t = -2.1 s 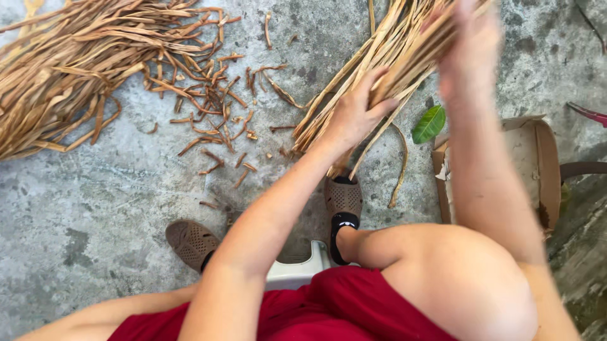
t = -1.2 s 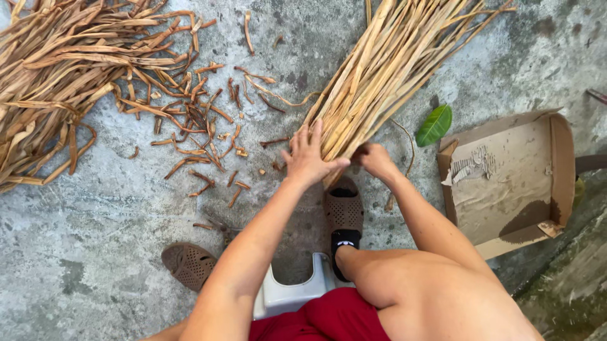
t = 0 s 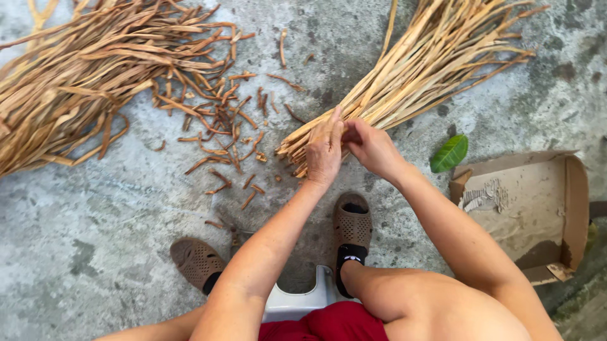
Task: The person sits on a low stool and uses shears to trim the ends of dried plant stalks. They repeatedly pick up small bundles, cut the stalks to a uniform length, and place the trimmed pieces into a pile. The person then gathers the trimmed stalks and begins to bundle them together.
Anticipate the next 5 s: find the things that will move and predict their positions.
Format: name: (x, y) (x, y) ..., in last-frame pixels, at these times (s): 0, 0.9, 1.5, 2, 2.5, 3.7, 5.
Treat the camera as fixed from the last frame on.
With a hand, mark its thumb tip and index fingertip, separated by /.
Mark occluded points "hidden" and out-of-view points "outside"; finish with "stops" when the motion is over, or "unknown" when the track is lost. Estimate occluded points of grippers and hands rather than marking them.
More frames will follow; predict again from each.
bundle of pale dried stalks: (408, 81) (287, 146) (215, 320) (202, 246) (172, 244) (157, 252) outside
flat dried binding strand: hidden (222, 221) outside (25, 288) (65, 301) (80, 263) outside
left hand: (343, 116)/(341, 99) (270, 212)/(223, 158) outside (111, 309)/(89, 304) (108, 289)/(92, 288) (100, 296)/(90, 291) outside
right hand: (344, 137)/(340, 122) (220, 247)/(210, 234) unknown

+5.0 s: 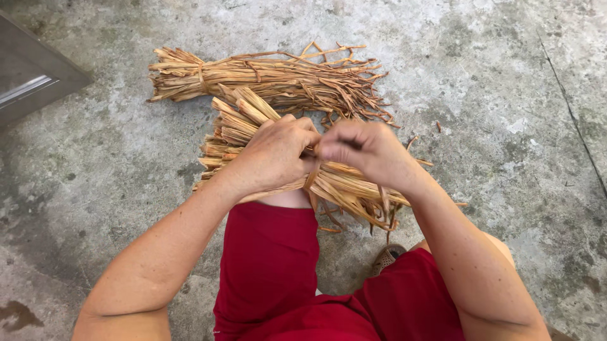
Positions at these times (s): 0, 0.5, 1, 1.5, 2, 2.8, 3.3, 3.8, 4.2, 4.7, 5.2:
bundle of pale dried stalks: (308, 166) (296, 164) (297, 160) (296, 158) (293, 161) (291, 168) (347, 109) (352, 134) (360, 140) (345, 154) (370, 172)
flat dried binding strand: (314, 169) (306, 155) (302, 161) (305, 156) (307, 164) (309, 173) hidden hidden hidden hidden hidden
left hand: (322, 166)/(318, 154) (305, 142)/(301, 132) (294, 164)/(301, 138) (296, 170)/(307, 137) (300, 181)/(289, 164) (303, 177)/(293, 170) (327, 211)/(306, 134) (341, 181)/(323, 102) (342, 190)/(302, 82) (324, 177)/(312, 95) (360, 220)/(320, 110)
right hand: (324, 156)/(322, 153) (331, 157)/(341, 155) (309, 169)/(313, 163) (303, 169)/(311, 161) (311, 164)/(309, 167) (308, 199)/(312, 134) (355, 157)/(386, 114) (378, 175)/(397, 119) (366, 165)/(381, 113) (407, 123)/(369, 108) (449, 135)/(373, 122)

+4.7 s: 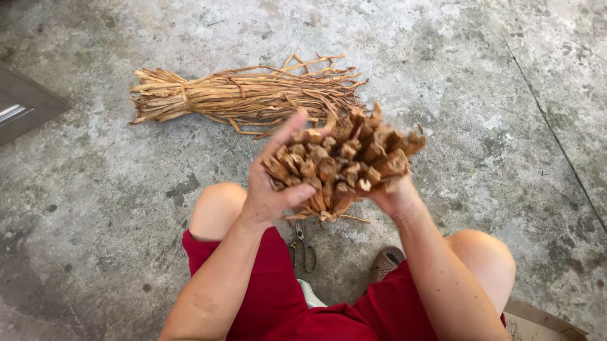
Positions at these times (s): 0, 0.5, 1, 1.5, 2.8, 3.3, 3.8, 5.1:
bundle of pale dried stalks: (337, 166) (362, 181) (357, 175) (354, 182) (339, 197) (227, 119) hidden (107, 126)
flat dried binding strand: hidden hidden hidden hidden hidden (195, 107) hidden (122, 117)
left hand: (320, 190)/(302, 113) (357, 227)/(309, 126) (360, 223)/(336, 118) (372, 207)/(332, 123) (361, 215)/(362, 162) (160, 99)/(131, 61) unknown
right hand: (391, 133)/(355, 119) (431, 141)/(359, 132) (398, 220)/(378, 112) (333, 202)/(354, 154) (326, 199)/(331, 132) (354, 141)/(347, 118) (346, 152)/(343, 149) (251, 160)/(249, 153)

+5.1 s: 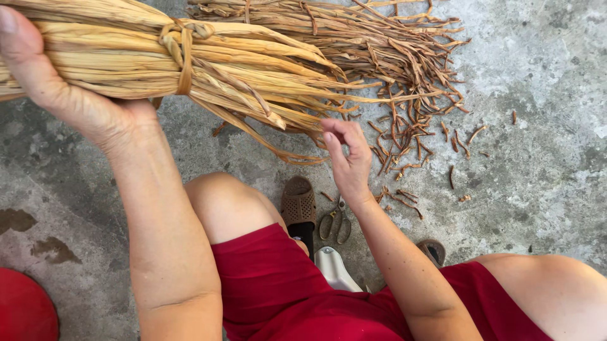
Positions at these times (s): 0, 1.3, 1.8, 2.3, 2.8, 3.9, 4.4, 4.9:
bundle of pale dried stalks: (161, 62) (193, 70) (466, 275) outside outside outside stops
flat dried binding strand: (182, 52) (235, 71) hidden hidden hidden hidden hidden hidden
long dried binding strand: (379, 99) (386, 147) outside (485, 245) (556, 281) (435, 314) (440, 300) (448, 321)
left hand: (19, 36)/outside (105, 12)/outside (464, 294)/(479, 194) outside/(560, 303) outside/(522, 245) (415, 307)/(407, 312) (442, 323)/(445, 308) (402, 277)/(416, 287)
right hand: (325, 135)/(324, 125) (422, 169)/(414, 163) outside (545, 274)/(529, 254) outside (447, 308)/(464, 304) (442, 330)/(437, 328) outside

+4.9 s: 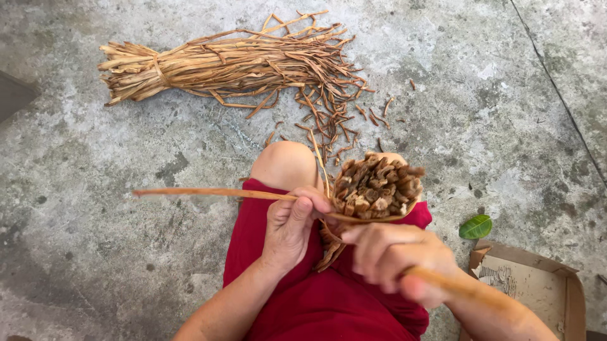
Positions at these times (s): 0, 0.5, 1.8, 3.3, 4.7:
long dried binding strand: (337, 216) (369, 241) (428, 237) (388, 211) (404, 178)
left hand: (303, 203)/(321, 209) (278, 214)/(291, 253) (296, 116)/(310, 158) (376, 80)/(385, 110) (365, 132)/(374, 153)
right hand: (427, 283)/(399, 282) (492, 231)/(471, 271) (565, 206)/(543, 266) (462, 106)/(447, 140) (479, 216)/(503, 230)

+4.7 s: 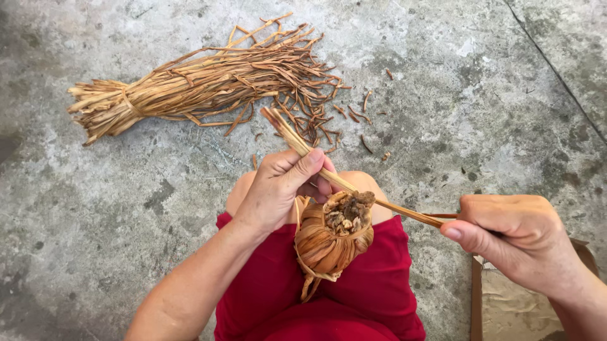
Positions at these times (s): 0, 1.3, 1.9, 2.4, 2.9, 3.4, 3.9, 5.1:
bundle of pale dried stalks: (332, 232) (352, 231) (337, 244) (337, 244) (337, 244) (348, 243) (350, 238) (354, 229)
long dried binding strand: (365, 197) (380, 245) (359, 208) (385, 223) (385, 228) (386, 236) (350, 276) (327, 279)
left hand: (315, 154)/(331, 173) (353, 285)/(369, 274) (253, 160)/(277, 173) (427, 110)/(434, 143) (327, 143)/(338, 163) (320, 281)/(324, 270) (333, 279)/(332, 281) (348, 287)/(336, 270)
right hand: (448, 229)/(478, 240) (403, 263)/(404, 250) (447, 193)/(445, 191) (425, 276)/(421, 267) (466, 269)/(460, 257) (435, 270)/(439, 260) (373, 303)/(370, 280) (347, 297)/(352, 273)

